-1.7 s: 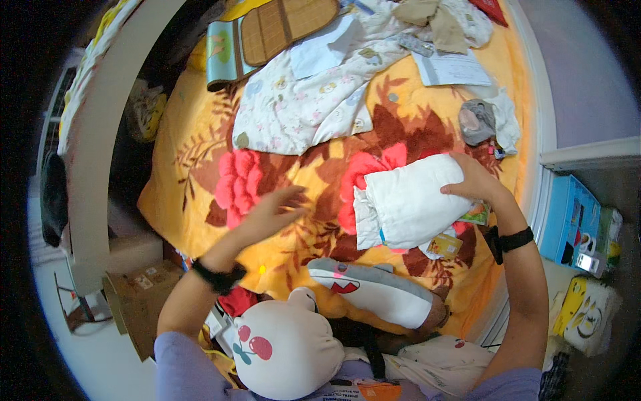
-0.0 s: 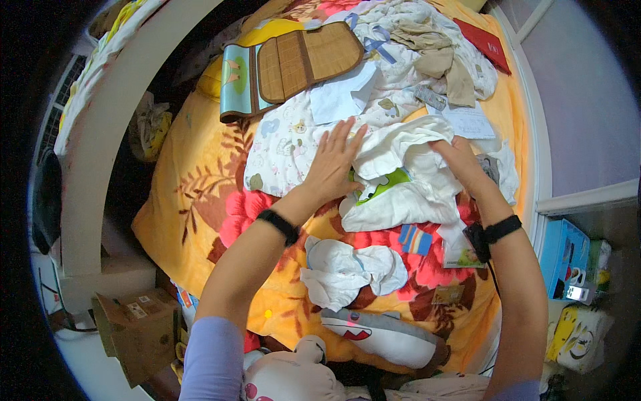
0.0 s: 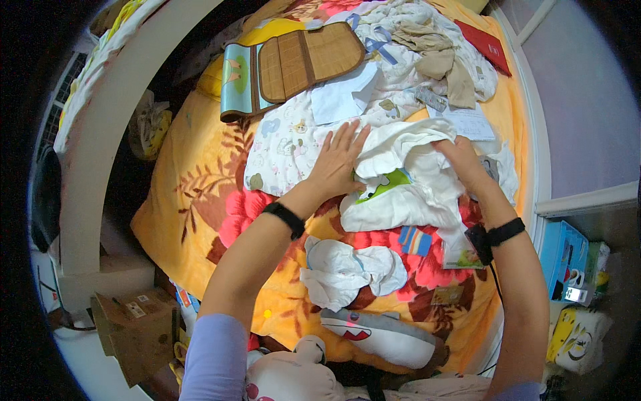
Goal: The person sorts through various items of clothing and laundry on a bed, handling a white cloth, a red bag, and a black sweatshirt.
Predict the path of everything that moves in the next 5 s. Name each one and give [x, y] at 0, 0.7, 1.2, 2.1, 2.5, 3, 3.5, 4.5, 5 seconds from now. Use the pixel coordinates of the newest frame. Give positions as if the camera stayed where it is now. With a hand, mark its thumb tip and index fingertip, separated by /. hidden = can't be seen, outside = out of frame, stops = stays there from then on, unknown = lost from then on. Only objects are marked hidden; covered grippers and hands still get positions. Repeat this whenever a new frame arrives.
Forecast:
plain white cloth: [406, 147] [455, 52] [476, 104] [425, 94] [293, 179] [194, 200] [254, 184] [282, 188] [297, 201]
white towel with light blue bear flap: hidden [381, 115] [456, 205] [395, 235] [371, 246] [273, 218] hidden hidden hidden
white towel with blue-green dinosaur flap: [396, 203] [396, 203] [396, 203] [396, 203] [396, 203] [371, 216] [344, 221] [216, 88] [280, 258]
left hand: [362, 180]/[364, 128] [401, 8]/[396, 12] [419, 50]/[405, 53] [302, 55]/[327, 33] [201, 179]/[233, 153] [144, 209]/[164, 180] [194, 182]/[229, 158] [241, 155]/[280, 141] [246, 170]/[284, 161]
right hand: [433, 141]/[431, 142] [519, 58]/[509, 62] [522, 57]/[507, 57] [544, 118]/[526, 98] [420, 120]/[401, 133] [375, 232]/[378, 211] [409, 190]/[384, 190] [413, 23]/[385, 23] [362, 245]/[340, 240]

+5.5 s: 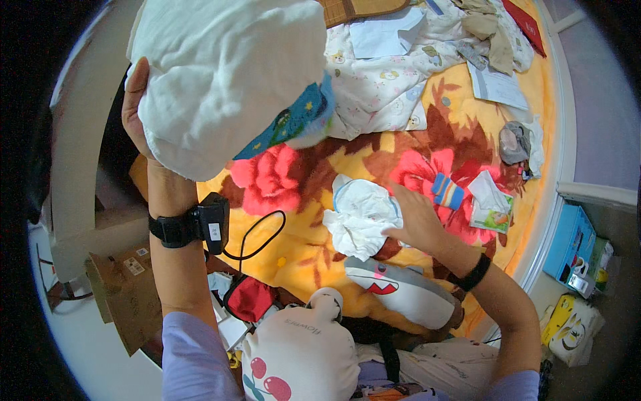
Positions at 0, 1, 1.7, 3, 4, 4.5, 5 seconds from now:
plain white cloth: [225, 80] [283, 94] [306, 94] [346, 75] hidden hidden hidden
white towel with blue-green dinosaur flap: [285, 125] [320, 167] [342, 162] hidden hidden [367, 260] [384, 245]
white towel with light blue trim: [361, 216] [498, 123] [467, 161] [378, 162] [388, 166] [400, 176] [405, 174]
left hand: [142, 79]/[164, 60] [231, 82]/[269, 66] [250, 85]/[289, 75] [373, 188]/[388, 142] [293, 124]/[386, 129] [345, 141]/[376, 141] [375, 163]/[385, 157]
right hand: [393, 215]/[394, 199] [544, 95]/[528, 90] [473, 148]/[479, 144] [420, 135]/[433, 107] [424, 149]/[459, 97] [427, 161]/[427, 128] [524, 165]/[528, 163]

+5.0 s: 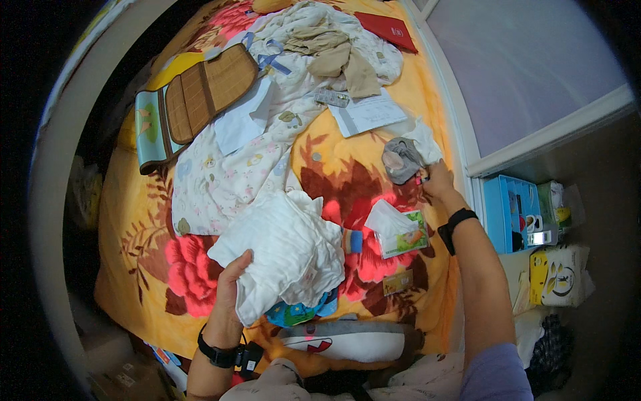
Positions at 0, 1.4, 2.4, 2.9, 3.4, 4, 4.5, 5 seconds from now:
white towel with light blue bear flap: hidden hidden [158, 234] [254, 261] [320, 272] stops
white towel with blue-green dinosaur flap: [295, 312] hidden hidden hidden [273, 312] stops
white towel with dark blue whale flap: [426, 143] [230, 244] [104, 261] [145, 253] [234, 234] stops
beige trousers: [333, 58] [333, 58] [333, 58] [333, 58] [321, 120] [367, 199] [419, 192] [414, 239]
white patterned quilt: [260, 140] [260, 140] [263, 168] [290, 68] [311, 115] stops
left hand: [249, 254]/[266, 240] [187, 244]/[213, 224] [82, 300]/[84, 262] [73, 292]/[84, 237] [181, 275]/[183, 283] [306, 180]/[295, 127] [332, 190]/[328, 166] [334, 312]/[347, 296]
right hand: [424, 171]/[428, 167] [339, 259]/[324, 254] [267, 275]/[260, 256] [281, 313]/[271, 298] [342, 129]/[364, 117] [451, 214]/[408, 193] [487, 207]/[485, 192] [451, 218]/[450, 206]

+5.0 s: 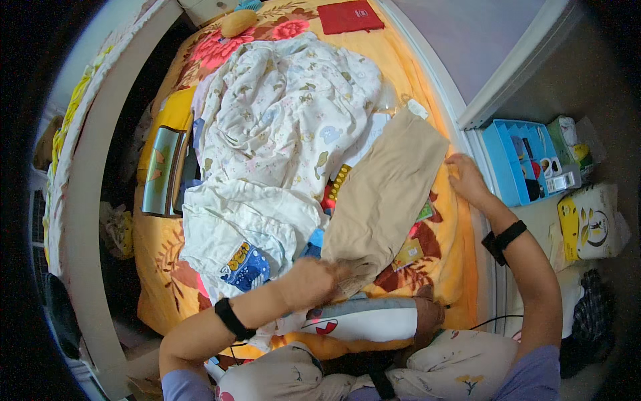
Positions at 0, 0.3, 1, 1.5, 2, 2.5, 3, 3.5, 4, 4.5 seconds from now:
beige trousers: [383, 200] [382, 198] [380, 210] [397, 177] [403, 175] [405, 168] [376, 266] [208, 308] [139, 354] [144, 374]
left hand: [333, 289]/[344, 272] [318, 259]/[307, 252] [342, 251]/[352, 265] [345, 210]/[340, 203] [351, 208]/[336, 186] [388, 216]/[387, 158] [375, 273]/[385, 243] [187, 337]/[172, 319] [128, 374]/[125, 366] [138, 391]/[136, 384]
right hand: [451, 177]/[447, 165] [384, 263]/[375, 258] [374, 300]/[367, 264] [422, 171]/[431, 163] [408, 167]/[406, 160] [419, 219]/[418, 183] [430, 255]/[422, 220] [432, 267]/[429, 258] [388, 265]/[385, 258] [274, 249]/[276, 206]

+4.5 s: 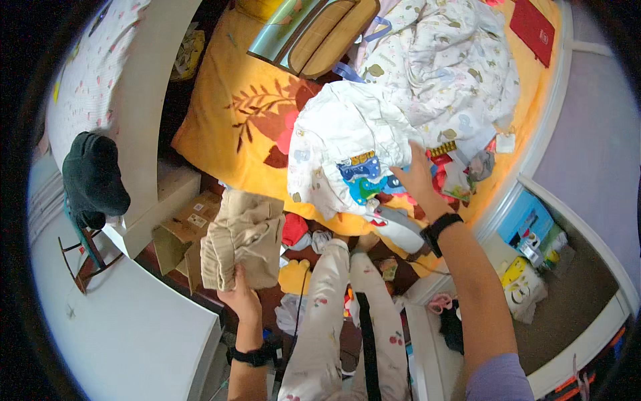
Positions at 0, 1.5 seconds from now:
white towel with light blue bear flap: [395, 184] [454, 247]
white towel with blue-green dinosaur flap: [366, 189] [465, 212]
white towel with dark blue whale flap: [351, 135] [519, 259]
beige trousers: [242, 241] [181, 304]
left hand: [242, 265]/[231, 253] [182, 331]/[172, 317]
right hand: [396, 168]/[415, 142] [531, 272]/[536, 254]

